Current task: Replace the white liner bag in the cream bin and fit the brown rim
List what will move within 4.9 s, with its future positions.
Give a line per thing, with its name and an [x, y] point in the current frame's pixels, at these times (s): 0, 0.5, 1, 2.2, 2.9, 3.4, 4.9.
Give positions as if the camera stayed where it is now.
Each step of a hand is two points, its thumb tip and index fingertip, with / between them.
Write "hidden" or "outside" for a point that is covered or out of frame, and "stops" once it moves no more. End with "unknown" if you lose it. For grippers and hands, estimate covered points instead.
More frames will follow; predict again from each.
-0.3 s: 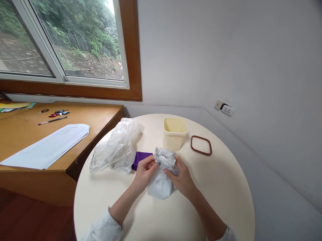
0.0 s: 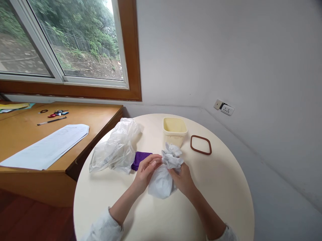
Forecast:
knotted white liner bag: [164, 175] [166, 177] [168, 179] [197, 122] [191, 122] stops
folded purple cloth: [141, 160] [141, 160] [141, 160] [141, 160] [141, 160] [143, 163] [173, 163]
left hand: [157, 162]/[162, 158] [169, 171]/[168, 160] [169, 171]/[165, 166] [161, 170]/[162, 160] [161, 172]/[161, 163] [162, 170]/[163, 162] [150, 156]/[152, 156]
right hand: [169, 166]/[168, 160] [172, 163]/[169, 161] [175, 160]/[173, 156] [200, 114]/[201, 112] [195, 121]/[193, 120] [200, 139]/[196, 139] [177, 166]/[174, 165]

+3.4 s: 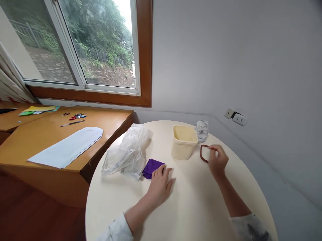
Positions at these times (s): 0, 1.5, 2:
folded purple cloth: [153, 169] [183, 172] [192, 174]
left hand: [171, 179]/[172, 171] [160, 163]/[162, 163] [172, 151]/[171, 142]
right hand: [213, 150]/[208, 149] [187, 176]/[184, 175] [197, 170]/[197, 173]

